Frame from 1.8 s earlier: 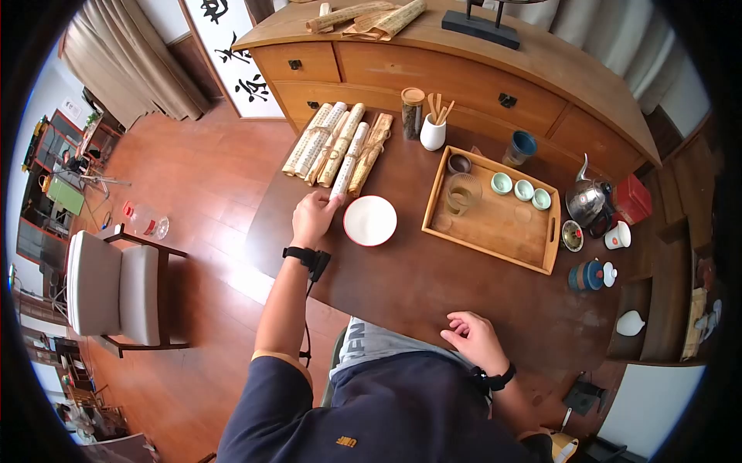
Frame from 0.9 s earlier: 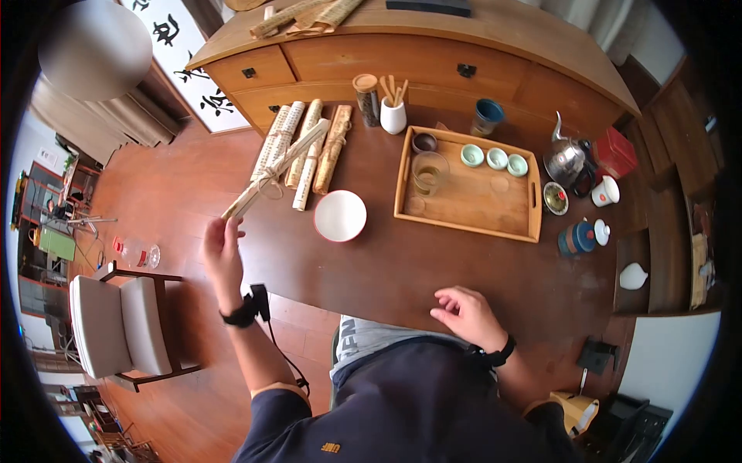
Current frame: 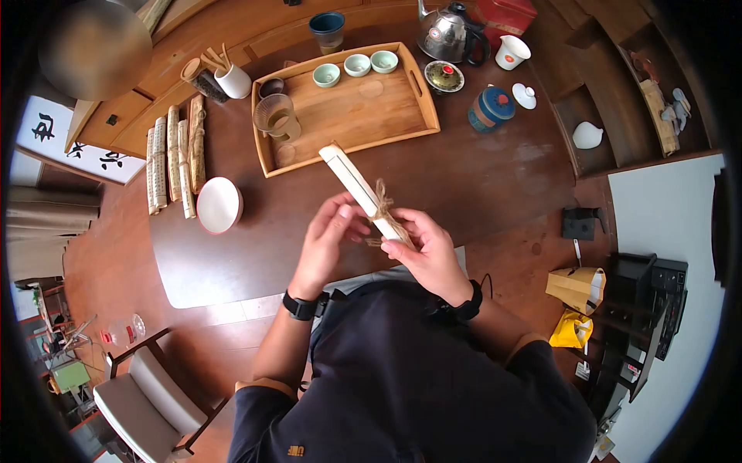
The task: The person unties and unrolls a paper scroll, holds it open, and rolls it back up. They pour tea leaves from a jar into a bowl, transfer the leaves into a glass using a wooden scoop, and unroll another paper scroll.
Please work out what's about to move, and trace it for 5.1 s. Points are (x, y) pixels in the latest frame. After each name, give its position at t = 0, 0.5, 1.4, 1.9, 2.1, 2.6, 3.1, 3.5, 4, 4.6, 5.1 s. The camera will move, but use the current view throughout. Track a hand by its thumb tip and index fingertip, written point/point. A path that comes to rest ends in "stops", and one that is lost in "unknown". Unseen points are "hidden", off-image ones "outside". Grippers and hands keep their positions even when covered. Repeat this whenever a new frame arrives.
paper scroll with calligraphy: (371, 205) (348, 221) (348, 226) (348, 225) (348, 221) (310, 209) (336, 212) (369, 214) (369, 213) (368, 206) (370, 203)
piece of jute twine: (380, 210) (355, 214) (356, 218) (350, 222) (352, 219) (340, 221) (361, 217) (373, 215) (375, 215) (376, 208) (375, 198)
left hand: (345, 207)/(357, 197) (352, 220)/(360, 214) (355, 230)/(363, 211) (355, 238)/(366, 217) (353, 234)/(364, 214) (317, 213)/(323, 198) (344, 218)/(339, 197) (369, 224)/(368, 198) (370, 226)/(363, 200) (368, 223)/(360, 209) (370, 221)/(358, 205)
right hand: (385, 244)/(390, 215) (380, 238)/(379, 230) (378, 241)/(376, 225) (373, 236)/(369, 240) (375, 230)/(373, 237) (437, 269)/(439, 269) (463, 240)/(463, 234) (380, 225)/(387, 220) (384, 220)/(389, 217) (393, 205)/(394, 202) (401, 199)/(404, 189)

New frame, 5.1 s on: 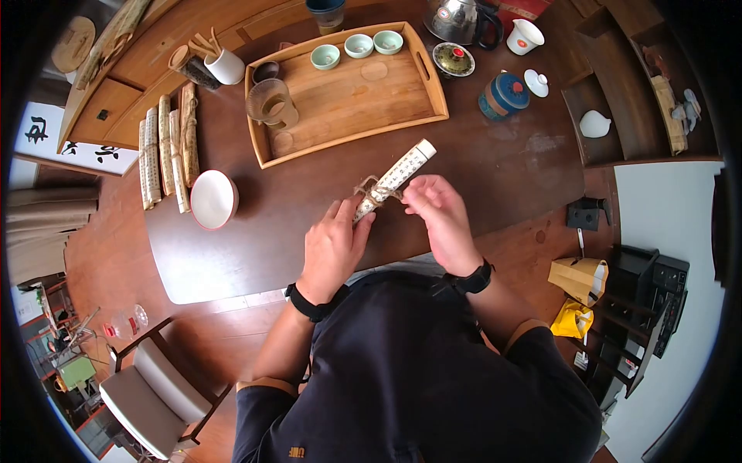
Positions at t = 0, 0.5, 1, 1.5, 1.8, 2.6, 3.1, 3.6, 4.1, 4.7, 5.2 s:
paper scroll with calligraphy: (373, 199) (369, 202) (361, 235) (312, 229) (281, 247) (262, 245) (251, 245) (384, 222) (379, 219) (374, 218) (371, 215)
piece of jute twine: (379, 193) (381, 200) (405, 207) (411, 173) (413, 184) hidden hidden hidden hidden hidden hidden
left hand: (373, 217)/(360, 199) (360, 217)/(353, 199) (359, 246)/(345, 225) (310, 247)/(296, 238) (287, 263)/(273, 257) unknown
right hand: (408, 194)/(411, 182) (414, 211)/(414, 212) (468, 175)/(464, 174) (524, 153)/(518, 152) (574, 138)/(568, 123) unknown

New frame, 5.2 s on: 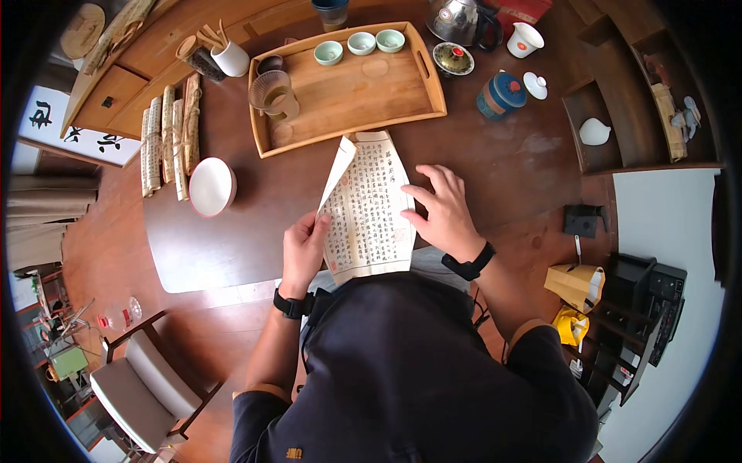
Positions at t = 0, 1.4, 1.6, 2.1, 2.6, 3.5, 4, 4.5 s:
paper scroll with calligraphy: (369, 208) (356, 181) (355, 181) (350, 180) stops
left hand: (326, 216)/(332, 220) (310, 205)/(315, 187) (311, 206)/(320, 186) (308, 206)/(306, 169) (306, 199)/(306, 169) stops
right hand: (408, 210)/(410, 189) (401, 182)/(390, 156) (401, 182)/(390, 151) (403, 182)/(391, 142) (403, 178)/(389, 141) unknown

